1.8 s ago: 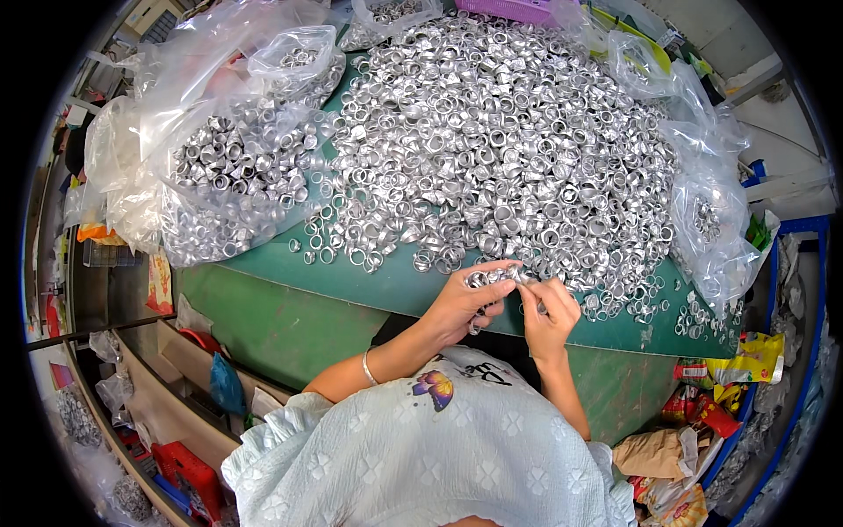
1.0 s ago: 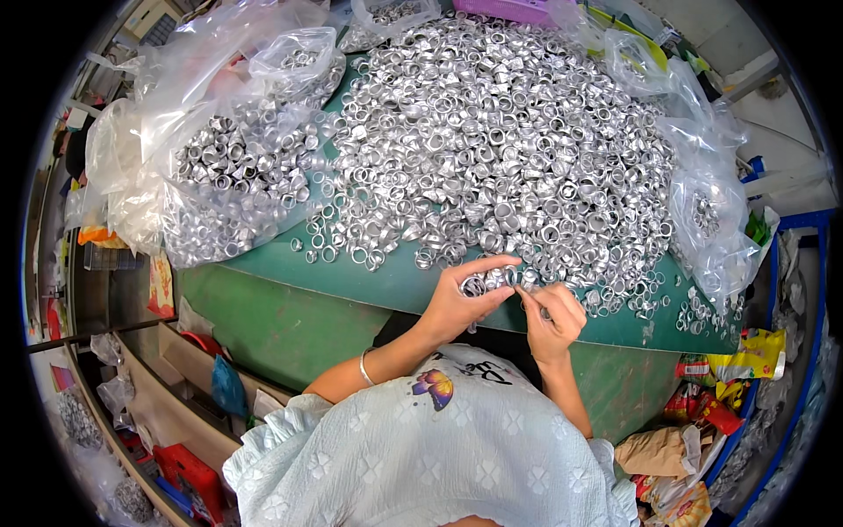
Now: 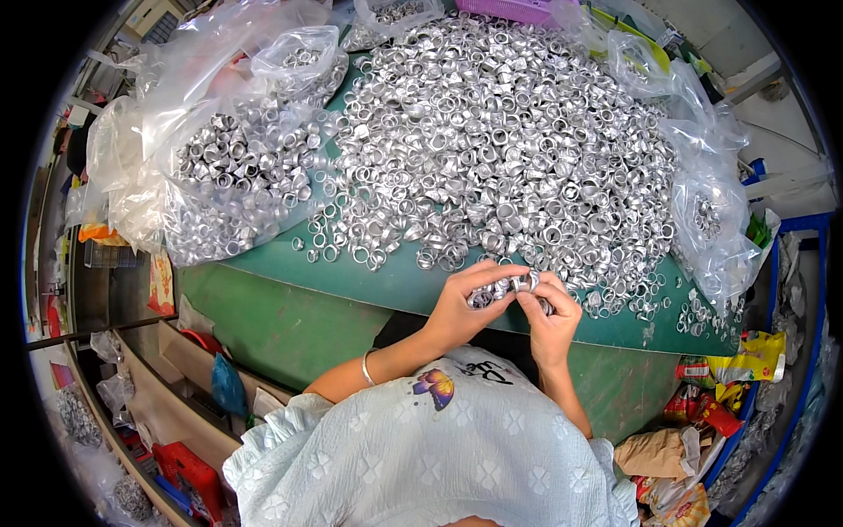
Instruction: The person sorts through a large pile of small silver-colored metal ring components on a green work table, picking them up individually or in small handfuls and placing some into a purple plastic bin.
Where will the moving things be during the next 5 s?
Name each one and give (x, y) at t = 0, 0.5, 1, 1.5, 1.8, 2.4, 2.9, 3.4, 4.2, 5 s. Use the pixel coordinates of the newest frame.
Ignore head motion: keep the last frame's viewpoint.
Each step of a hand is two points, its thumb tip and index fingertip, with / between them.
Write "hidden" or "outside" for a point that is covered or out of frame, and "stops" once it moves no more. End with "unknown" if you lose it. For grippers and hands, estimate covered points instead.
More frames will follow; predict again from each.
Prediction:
handful of silver rings: (493, 291) (477, 285) (482, 284) (488, 276) (488, 273) (382, 185) (285, 58) (420, 240) (436, 342) (471, 297)
small bunch of silver rings: (544, 304) (544, 308) (543, 306) (543, 303) (545, 299) hidden hidden (557, 281) hidden (537, 311)
left hand: (511, 298)/(524, 271) (504, 293)/(511, 260) (504, 305)/(515, 281) (510, 287)/(519, 272) (511, 276)/(524, 264) (405, 178)/(402, 158) (307, 44)/(296, 41) (439, 188)/(457, 184) (461, 343)/(467, 345) (499, 303)/(507, 277)
right hand: (518, 295)/(522, 290) (519, 294)/(528, 290) (511, 305)/(516, 298) (522, 285)/(531, 272) (528, 280)/(535, 265) (537, 272)/(535, 259) (534, 261)/(531, 246) (559, 258)/(553, 246) (493, 277)/(497, 269) (507, 302)/(510, 294)

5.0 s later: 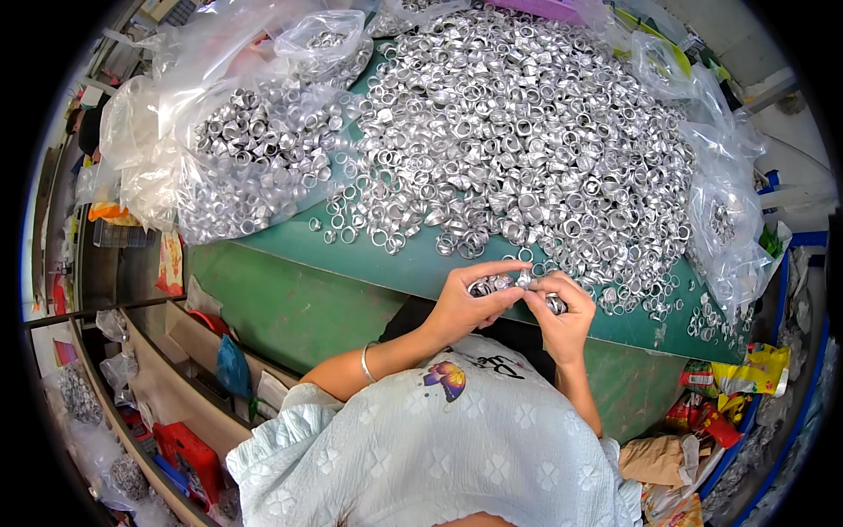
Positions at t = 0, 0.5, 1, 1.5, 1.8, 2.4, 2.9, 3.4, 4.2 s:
handful of silver rings: (490, 285) (491, 278) (492, 280) (489, 286) (490, 287) (488, 285) (491, 284) (479, 294) (464, 299)
small bunch of silver rings: (555, 303) (560, 298) (548, 304) (547, 306) (543, 307) (536, 312) (546, 303) (550, 288) (528, 276)
left hand: (518, 292)/(526, 267) (516, 288)/(525, 261) (514, 291)/(525, 267) (517, 297)/(525, 266) (517, 298)/(525, 268) (504, 259)/(521, 261) (515, 282)/(526, 273) (498, 274)/(515, 278) (491, 301)/(498, 294)
right hand: (525, 292)/(529, 284) (532, 292)/(538, 287) (547, 279)/(543, 271) (551, 274)/(543, 268) (547, 278)/(539, 271) (509, 296)/(513, 289) (515, 296)/(530, 261) (543, 299)/(537, 274) (506, 269)/(514, 256)

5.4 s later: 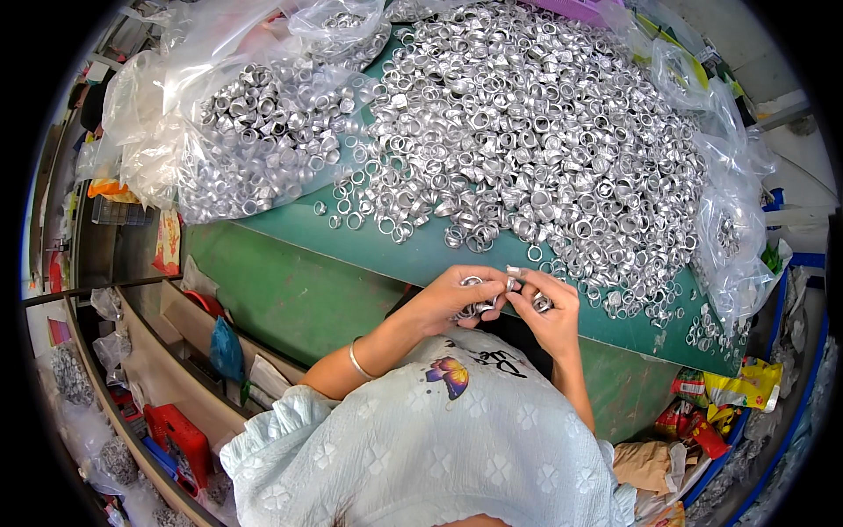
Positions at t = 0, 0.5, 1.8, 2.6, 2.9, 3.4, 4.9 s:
handful of silver rings: (476, 298) (485, 288) (470, 297) (473, 296) (491, 302) (530, 328) (523, 317)
small bunch of silver rings: (540, 302) (543, 308) hidden hidden hidden (630, 314) (590, 312)
left hand: (500, 284)/(512, 288) (508, 298)/(511, 285) (490, 269)/(502, 276) (486, 266)/(495, 271) (504, 273)/(515, 278) (548, 301)/(556, 312) (547, 304)/(552, 309)
right hand: (512, 294)/(515, 271) (551, 269)/(530, 275) (544, 278)/(554, 265) (693, 317)/(694, 318) (701, 328)/(698, 326) (648, 295)/(643, 284) (611, 289)/(593, 271)

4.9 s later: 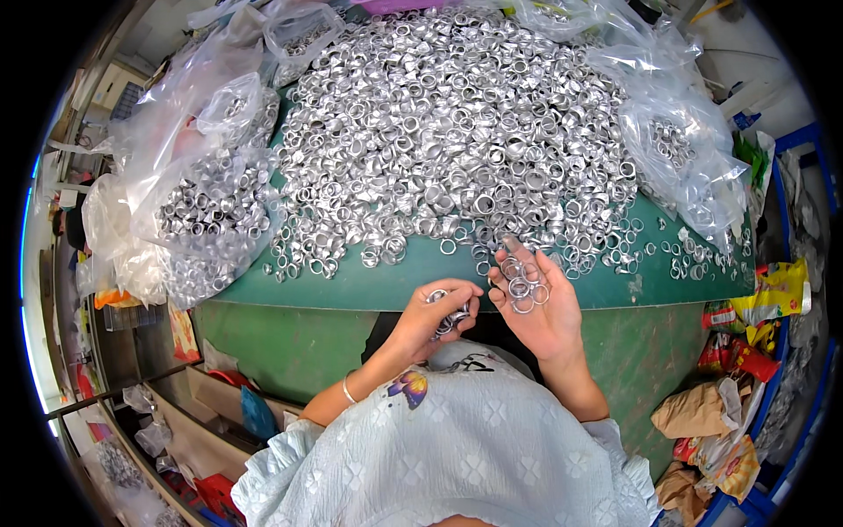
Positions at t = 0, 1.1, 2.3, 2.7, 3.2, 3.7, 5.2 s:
handful of silver rings: (448, 311) (449, 291) (400, 248) (383, 237) (374, 227) (314, 202) hidden
small bunch of silver rings: (522, 285) (512, 271) (596, 69) outside hidden hidden hidden
left hand: (467, 291)/(478, 294) (462, 259)/(486, 265) (425, 237)/(433, 239) (407, 229)/(416, 229) (391, 215)/(405, 214) (289, 180)/(319, 167) (280, 18)/(292, 8)
right hand: (539, 253)/(510, 242) (495, 275)/(490, 246) (594, 50)/(584, 58) outside outside (449, 25)/(454, 9) (472, 167)/(466, 150)

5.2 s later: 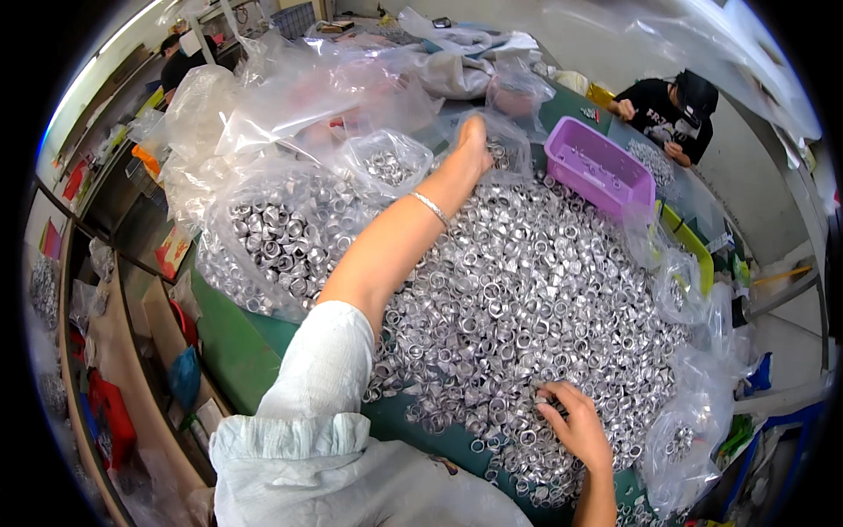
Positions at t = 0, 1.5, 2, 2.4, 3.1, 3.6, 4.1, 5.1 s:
silver signet ring: hidden hidden hidden hidden (466, 459) (482, 481) (476, 487) (493, 475)
a few silver rings: hidden hidden hidden hidden (505, 494) (493, 507) (495, 502) (501, 491)
left hand: (491, 117)/(505, 115) (438, 451)/(448, 432) (436, 466)/(454, 447) (463, 469)/(480, 456) (457, 465)/(474, 453) (470, 491)/(486, 472) (468, 494)/(483, 481) (484, 471)/(489, 475)
right hand: (545, 407)/(548, 389) (476, 439)/(472, 439) (460, 458)/(444, 452) (499, 487)/(511, 486) (496, 477)/(512, 474) (488, 481)/(497, 479) (497, 482)/(476, 481) (474, 478)/(494, 459)

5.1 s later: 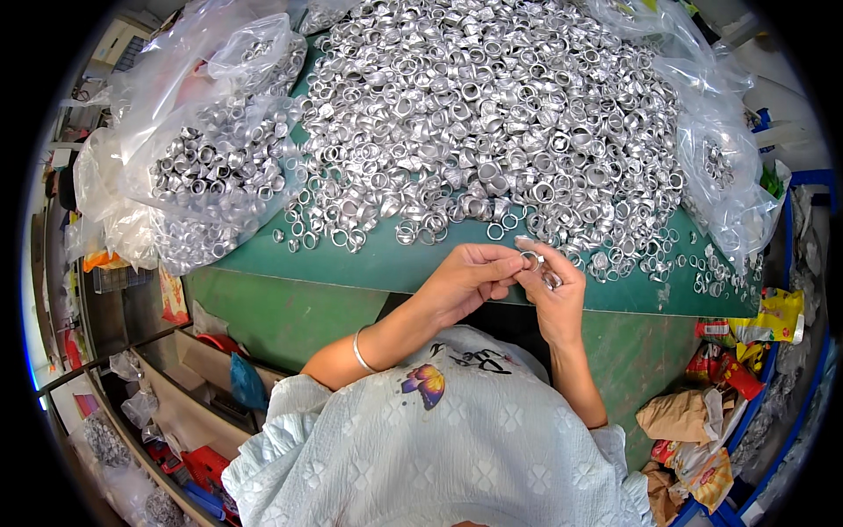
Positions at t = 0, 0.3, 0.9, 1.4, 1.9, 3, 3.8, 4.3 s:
silver signet ring: (529, 261) (529, 279) (518, 273) (568, 235) (541, 262) hidden hidden hidden
a few silver rings: (551, 279) (554, 293) (545, 291) (596, 252) (573, 269) hidden hidden hidden
left hand: (515, 259)/(526, 264) (519, 272)/(525, 277) (508, 269)/(516, 276) (515, 263)/(525, 246) (524, 269)/(536, 248) (352, 169)/(361, 149) (483, 266)/(494, 240) (482, 253)/(495, 238)
right hand: (512, 277)/(520, 242) (509, 291)/(520, 257) (518, 282)/(517, 260) (566, 243)/(563, 220) (532, 271)/(536, 240) (505, 275)/(514, 255) (509, 269)/(520, 253) (552, 243)/(563, 242)

